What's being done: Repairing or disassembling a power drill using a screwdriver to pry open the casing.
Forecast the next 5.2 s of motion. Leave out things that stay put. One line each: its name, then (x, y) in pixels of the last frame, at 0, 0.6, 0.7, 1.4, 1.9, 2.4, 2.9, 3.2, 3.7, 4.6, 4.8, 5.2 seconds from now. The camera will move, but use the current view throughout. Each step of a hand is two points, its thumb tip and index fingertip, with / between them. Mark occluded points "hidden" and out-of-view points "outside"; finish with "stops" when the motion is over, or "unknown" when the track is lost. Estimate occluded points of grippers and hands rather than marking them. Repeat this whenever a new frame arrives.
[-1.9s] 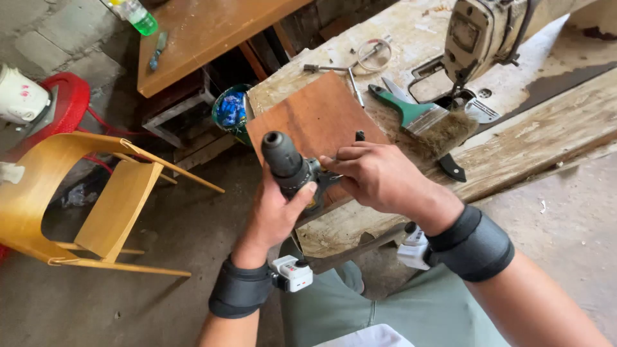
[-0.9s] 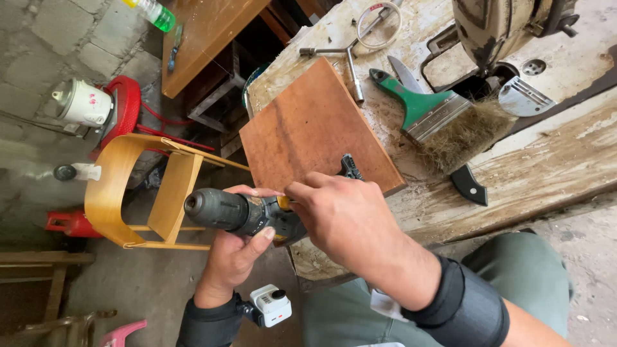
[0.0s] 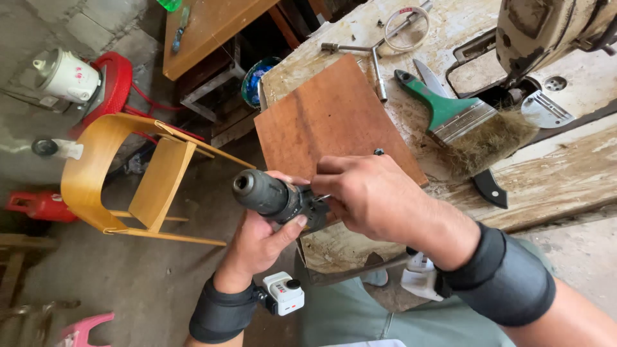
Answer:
dark grey power drill: (287, 201) (284, 198) (284, 197) (283, 198) (281, 200) (288, 193) (288, 184) stops
red-handled screwdriver: (326, 197) (329, 182) (329, 196) hidden hidden (332, 216) (339, 214) (334, 215) (333, 207) (339, 211) (327, 216) (322, 212)
left hand: (304, 220)/(290, 181) (298, 217)/(285, 181) (297, 217)/(287, 179) (297, 218)/(285, 178) (295, 217)/(284, 182) (300, 209)/(283, 175) (300, 205)/(277, 178) stops
right hand: (335, 211)/(307, 190) (331, 191)/(313, 177) (337, 207)/(311, 188) (340, 209)/(313, 190) (335, 214)/(315, 188) (328, 229)/(314, 194) (331, 224)/(334, 199) (325, 224)/(330, 200) (327, 210)/(336, 200) (327, 212)/(337, 200) (313, 221)/(333, 198) (316, 217)/(325, 202)

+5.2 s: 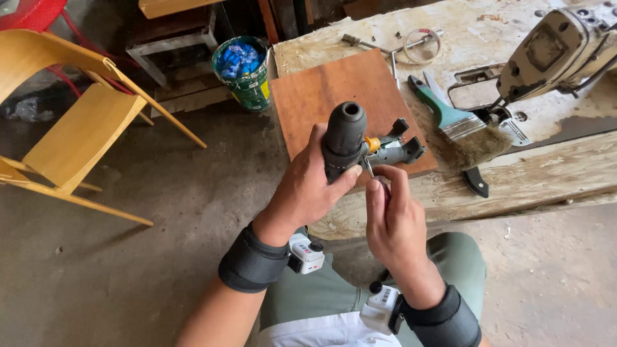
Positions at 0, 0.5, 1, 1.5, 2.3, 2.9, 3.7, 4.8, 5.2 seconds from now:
right hand: (370, 183)/(379, 171) (384, 183)/(382, 175) (380, 194)/(390, 167) (376, 194)/(385, 168) (367, 188)/(374, 167) stops

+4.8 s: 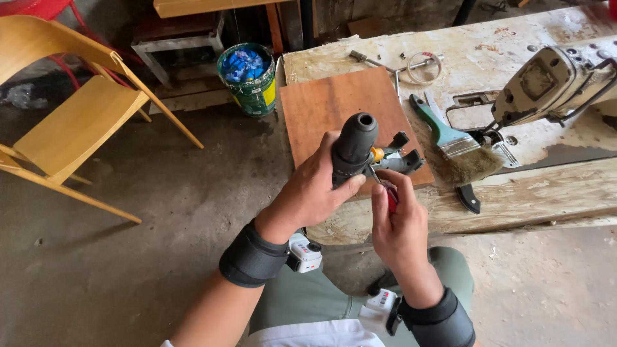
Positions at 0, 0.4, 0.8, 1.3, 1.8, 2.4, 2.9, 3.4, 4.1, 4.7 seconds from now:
right hand: (376, 188)/(380, 173) (371, 191)/(383, 175) (376, 191)/(396, 176) (373, 192)/(382, 178) (375, 194)/(382, 173) (376, 192)/(391, 174) (381, 185)/(383, 176) (376, 191)/(378, 170) (374, 193)/(380, 175) (375, 189)/(382, 168)

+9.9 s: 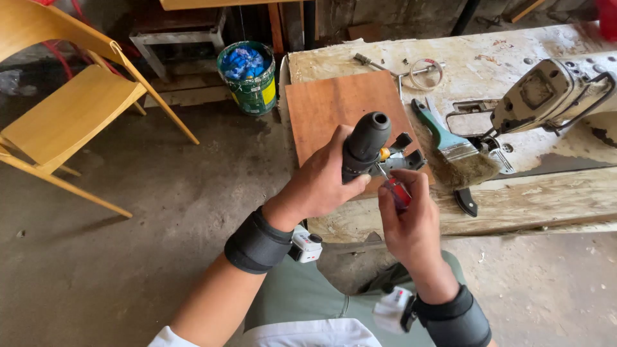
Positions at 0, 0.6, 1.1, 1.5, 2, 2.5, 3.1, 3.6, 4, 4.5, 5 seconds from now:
red-handled screwdriver: (396, 190) (383, 179) (399, 188) (392, 192) (396, 189) (396, 188) (396, 193) (397, 189) (393, 189) (397, 193) (391, 192)
left hand: (367, 178)/(360, 136) (368, 178)/(363, 136) (370, 180)/(362, 136) (370, 180)/(363, 134) (369, 177)/(361, 135) (371, 175)/(363, 139) (391, 161)/(376, 127) (389, 154)/(376, 135) (390, 155)/(379, 135) (386, 158)/(382, 140) (391, 159)/(386, 133)
right hand: (385, 188)/(396, 175) (384, 187)/(382, 170) (385, 186)/(388, 176) (387, 191)/(383, 176) (383, 187)/(392, 168) (381, 182)/(392, 167) (384, 187)/(394, 175) (386, 182)/(389, 173) (382, 189)/(393, 173) (385, 183)/(385, 181) (383, 188)/(394, 174)

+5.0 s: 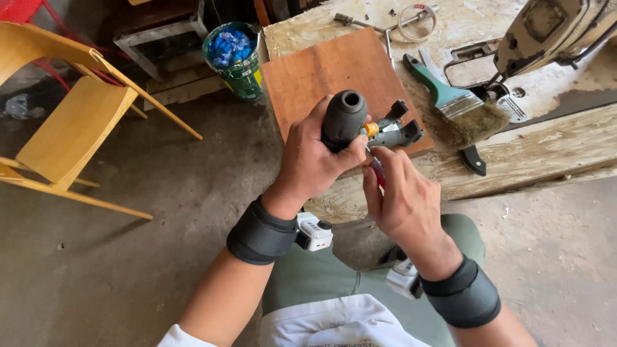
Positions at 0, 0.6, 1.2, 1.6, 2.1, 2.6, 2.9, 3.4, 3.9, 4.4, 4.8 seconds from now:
red-handled screwdriver: (377, 171) (391, 172) (373, 171) (389, 173) (373, 174) (388, 172) (376, 165) (374, 169) (383, 168) (374, 171) (386, 171)
left hand: (367, 137)/(358, 107) (367, 142)/(361, 115) (364, 138)/(355, 109) (367, 145)/(362, 120) (361, 140)/(353, 114) (361, 144)/(359, 115) (358, 134)/(350, 102) (361, 143)/(356, 111) (361, 139)/(355, 107) (362, 143)/(355, 113) (360, 144)/(355, 115)
right hand: (368, 167)/(378, 150) (378, 159)/(376, 157) (365, 173)/(367, 152) (374, 165)/(375, 160) (368, 171)/(373, 151) (368, 163)/(372, 159) (366, 164)/(381, 149) (364, 171)/(369, 152) (369, 162)/(373, 156) (365, 174)/(372, 153) (365, 163)/(373, 157)

